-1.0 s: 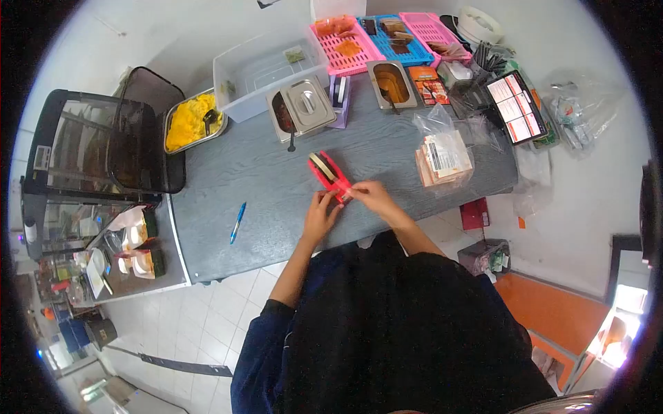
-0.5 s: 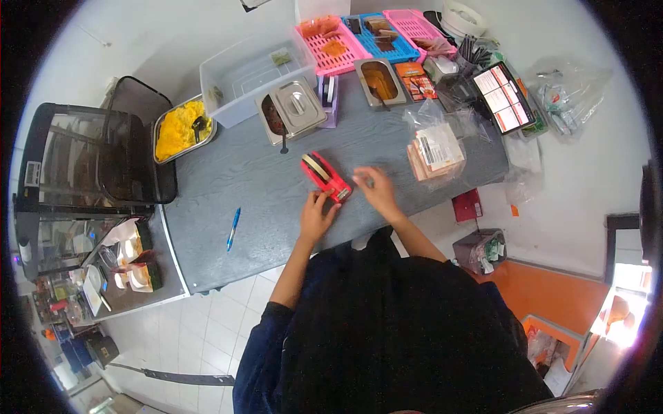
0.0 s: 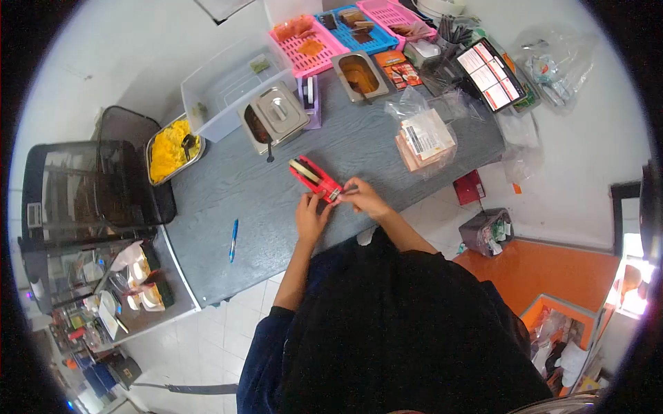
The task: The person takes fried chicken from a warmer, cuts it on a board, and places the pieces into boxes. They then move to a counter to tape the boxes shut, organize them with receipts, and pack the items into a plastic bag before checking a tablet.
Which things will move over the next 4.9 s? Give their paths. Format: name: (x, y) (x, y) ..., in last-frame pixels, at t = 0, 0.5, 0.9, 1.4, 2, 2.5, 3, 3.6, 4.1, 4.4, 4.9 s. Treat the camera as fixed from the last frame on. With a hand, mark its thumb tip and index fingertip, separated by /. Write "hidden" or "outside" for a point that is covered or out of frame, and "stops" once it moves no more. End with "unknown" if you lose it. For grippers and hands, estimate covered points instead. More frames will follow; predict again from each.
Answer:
left hand: (333, 205)/(322, 193) (411, 205)/(403, 199) (620, 300)/(629, 299) unknown
right hand: (340, 199)/(344, 190) (448, 220)/(451, 211) (562, 283)/(569, 277) (617, 313)/(624, 316) (620, 290)/(628, 291) (623, 293)/(628, 293) (624, 278)/(628, 279) (622, 288)/(623, 294) (620, 297)/(620, 303) (620, 297)/(620, 304) (617, 305)/(617, 310)

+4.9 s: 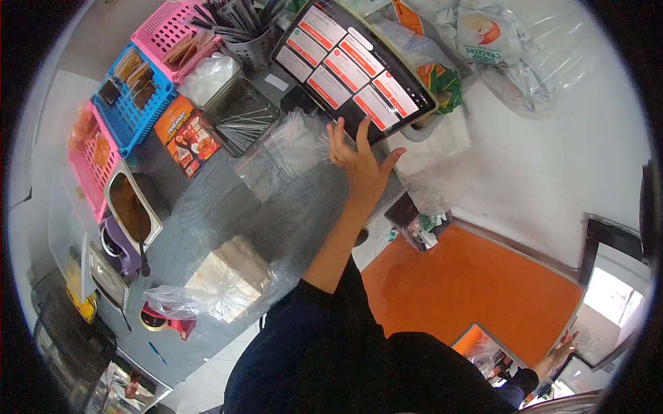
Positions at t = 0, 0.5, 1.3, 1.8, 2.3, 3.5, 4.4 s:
white printed receipt: hidden hidden hidden hidden hidden (549, 377) (296, 359)
left hand: (407, 152)/(365, 120) (367, 131)/(319, 109) (365, 133)/(321, 101) (366, 132)/(322, 102) (363, 131)/(317, 105) (539, 371)/(550, 359) (209, 350)/(216, 324)
right hand: (569, 350)/(570, 347) (573, 343)/(574, 342) (575, 343)/(574, 342) (573, 339)/(574, 339) (564, 336)/(569, 335) (547, 384)/(575, 380) (293, 367)/(306, 329)

